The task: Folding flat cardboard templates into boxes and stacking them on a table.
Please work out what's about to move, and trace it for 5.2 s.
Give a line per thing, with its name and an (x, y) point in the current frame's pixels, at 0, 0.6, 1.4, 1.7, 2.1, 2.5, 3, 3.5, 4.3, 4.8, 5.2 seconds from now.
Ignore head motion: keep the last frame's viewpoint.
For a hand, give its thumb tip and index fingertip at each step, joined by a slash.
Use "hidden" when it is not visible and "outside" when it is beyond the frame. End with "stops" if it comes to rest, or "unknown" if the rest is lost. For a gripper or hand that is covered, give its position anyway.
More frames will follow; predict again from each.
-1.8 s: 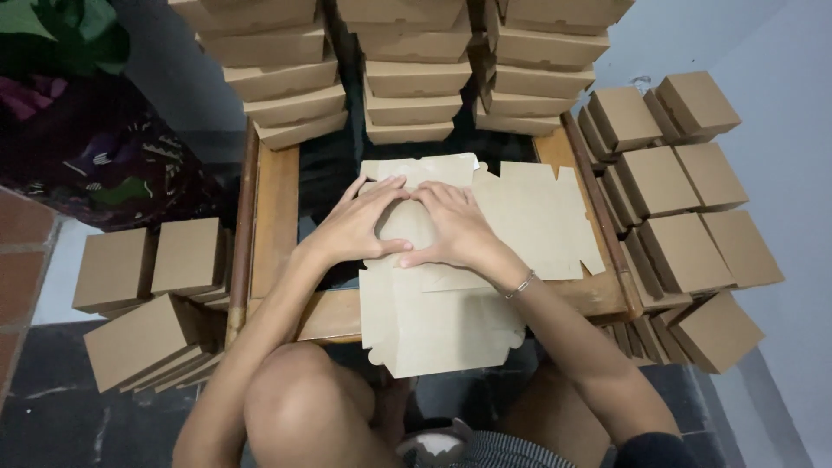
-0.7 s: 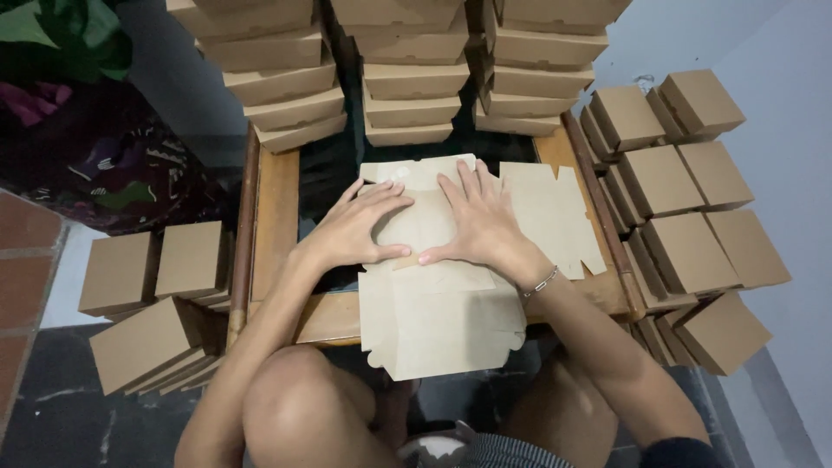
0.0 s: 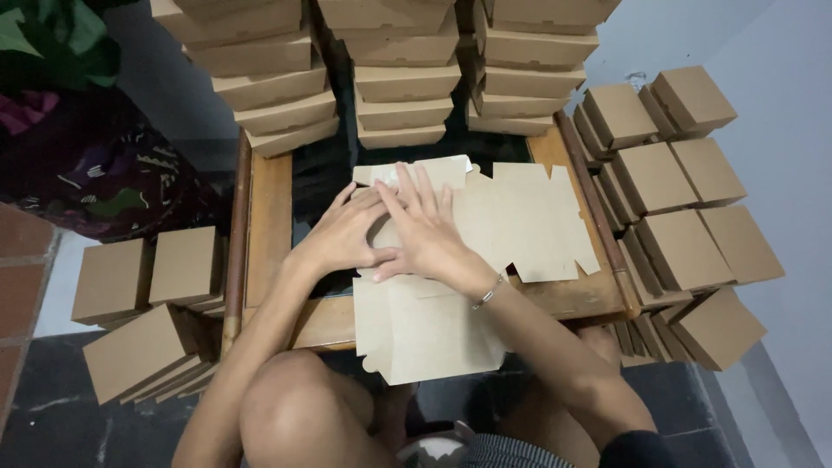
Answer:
left hand: (410, 258)/(405, 202) (410, 263)/(407, 208) (406, 227)/(397, 181) (399, 218)/(403, 179) (373, 210)/(389, 183) (366, 215)/(378, 210) (413, 244)/(418, 236) (414, 253)/(414, 241) (410, 258)/(414, 246) (404, 252)/(419, 233) (402, 254)/(418, 241)
right hand: (376, 283)/(377, 184) (405, 274)/(426, 169) (516, 227)/(561, 182) (552, 216)/(568, 186) (569, 205)/(573, 180) (464, 273)/(461, 229) (436, 305)/(428, 266) (436, 287)/(431, 266) (434, 239)/(431, 237) (433, 242)/(430, 222) (440, 258)/(440, 220)

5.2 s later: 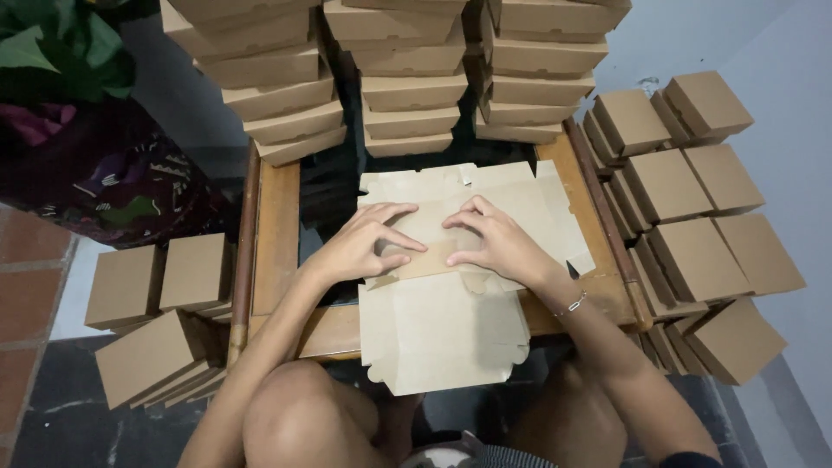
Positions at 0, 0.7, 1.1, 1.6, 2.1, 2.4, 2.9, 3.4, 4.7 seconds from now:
left hand: (408, 262)/(424, 250) (406, 260)/(423, 251) (410, 246)/(425, 233) (406, 241)/(419, 237) (421, 248)/(424, 241) (419, 270)/(420, 238) (416, 288)/(419, 238) (423, 289)/(424, 220) (453, 283)/(450, 196)
right hand: (446, 267)/(446, 228) (441, 277)/(455, 236) (423, 279)/(437, 236) (407, 278)/(416, 230) (395, 280)/(410, 218) (417, 283)/(432, 211) (453, 275)/(471, 210) (412, 279)/(416, 209) (449, 267)/(461, 188)

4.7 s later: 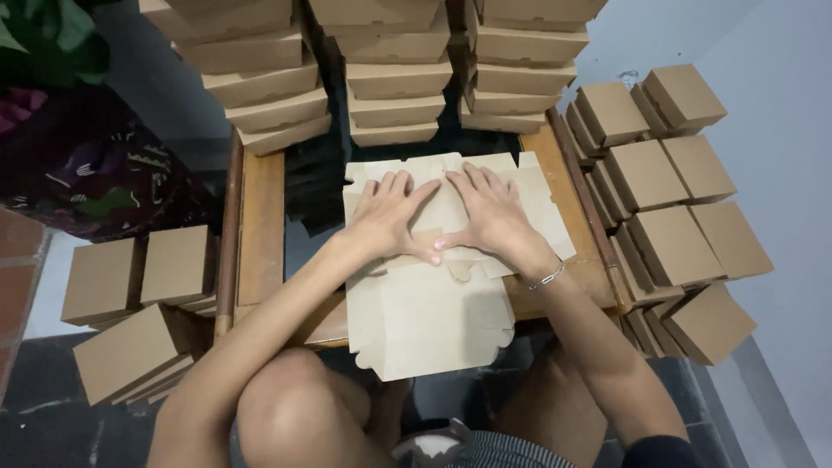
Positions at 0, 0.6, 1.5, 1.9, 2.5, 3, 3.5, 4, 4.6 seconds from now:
flat die-cut cardboard box template: (458, 220) (459, 219) (440, 227) (427, 227) stops
left hand: (439, 269)/(436, 184) (409, 277)/(412, 200) (382, 238)/(380, 235) (384, 245)/(362, 243) (400, 262)/(409, 245) (407, 278)/(421, 230) (417, 267)/(416, 224) (423, 267)/(422, 211) (425, 268)/(422, 212)
right hand: (435, 254)/(447, 175) (438, 249)/(450, 188) (436, 292)/(431, 232) (429, 296)/(429, 250) (431, 281)/(429, 261) (430, 256)/(429, 251) (422, 254)/(427, 242) (425, 266)/(431, 241) (437, 273)/(446, 237)

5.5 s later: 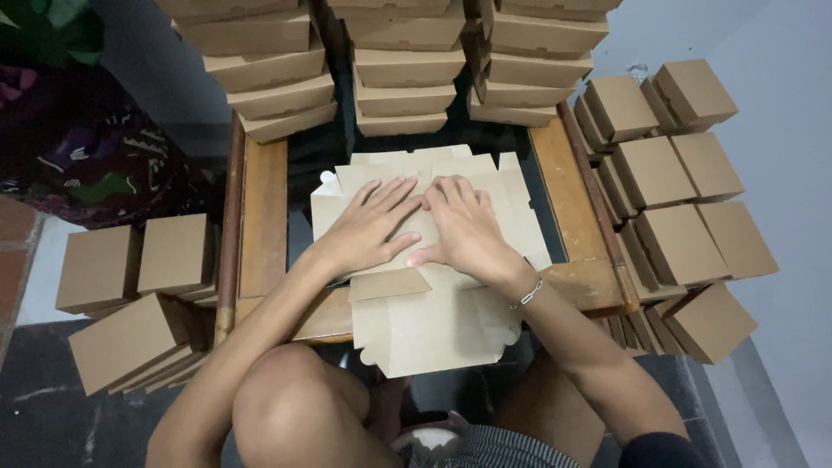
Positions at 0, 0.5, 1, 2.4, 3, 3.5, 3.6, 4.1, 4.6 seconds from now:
flat die-cut cardboard box template: (430, 227) (431, 227) (430, 229) (436, 232) (387, 231) stops
left hand: (421, 240)/(426, 201) (422, 243)/(427, 202) (422, 244)/(427, 204) (432, 278)/(441, 253) (384, 264)/(382, 266) (388, 256)/(376, 267) (388, 255)/(374, 265) (411, 254)/(405, 240) (417, 272)/(412, 239)
right hand: (414, 268)/(427, 214) (412, 273)/(431, 206) (437, 276)/(453, 209) (472, 305)/(473, 253) (443, 304)/(436, 255) (449, 298)/(446, 259) (448, 295)/(447, 262) (448, 275)/(444, 263) (445, 246)/(441, 243)

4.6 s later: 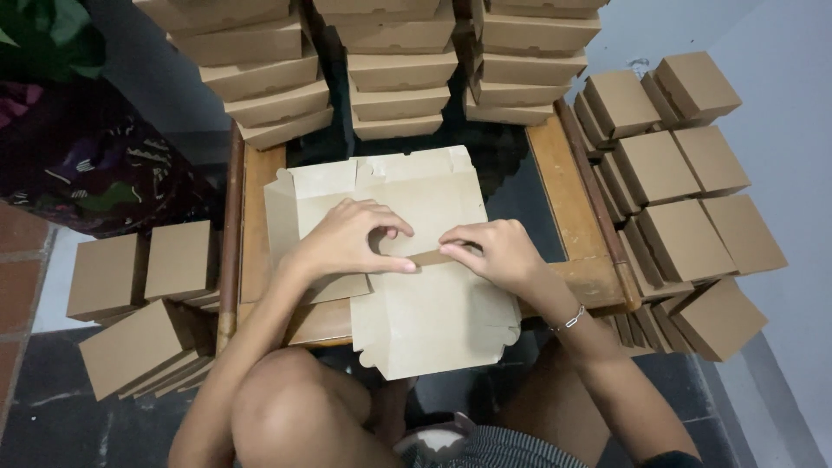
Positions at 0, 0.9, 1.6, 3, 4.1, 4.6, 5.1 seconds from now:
left hand: (415, 273)/(410, 240) (408, 258)/(410, 235) (406, 256)/(408, 234) (399, 268)/(401, 222) (462, 259)/(446, 195) (448, 266)/(429, 197) (416, 268)/(385, 199)
right hand: (444, 246)/(440, 244) (449, 251)/(449, 222) (462, 261)/(465, 225) (420, 265)/(446, 220) (466, 255)/(484, 224) stops

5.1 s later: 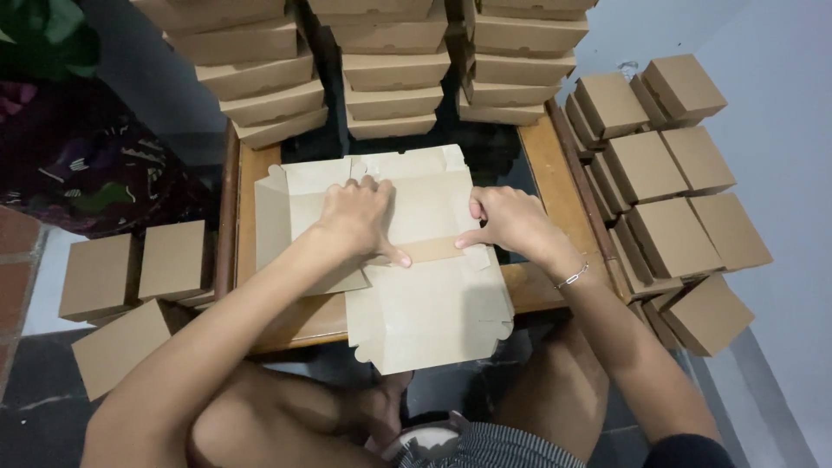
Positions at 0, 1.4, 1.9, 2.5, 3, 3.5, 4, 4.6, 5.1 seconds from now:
flat die-cut cardboard box template: (368, 226) (354, 229) stops
left hand: (410, 266)/(380, 198) (419, 252)/(412, 246) (429, 274)/(427, 240) (436, 273)/(428, 240) (436, 261)/(426, 238) (436, 262)/(429, 232) (430, 262)/(426, 232) (436, 272)/(426, 232) (449, 268)/(427, 229)
right hand: (461, 252)/(481, 226) (451, 294)/(444, 255) (443, 280)/(443, 260) (444, 253)/(448, 251) (436, 252)/(443, 241) (449, 265)/(445, 234) (435, 272)/(437, 232) (442, 260)/(443, 232) (444, 258)/(445, 230)

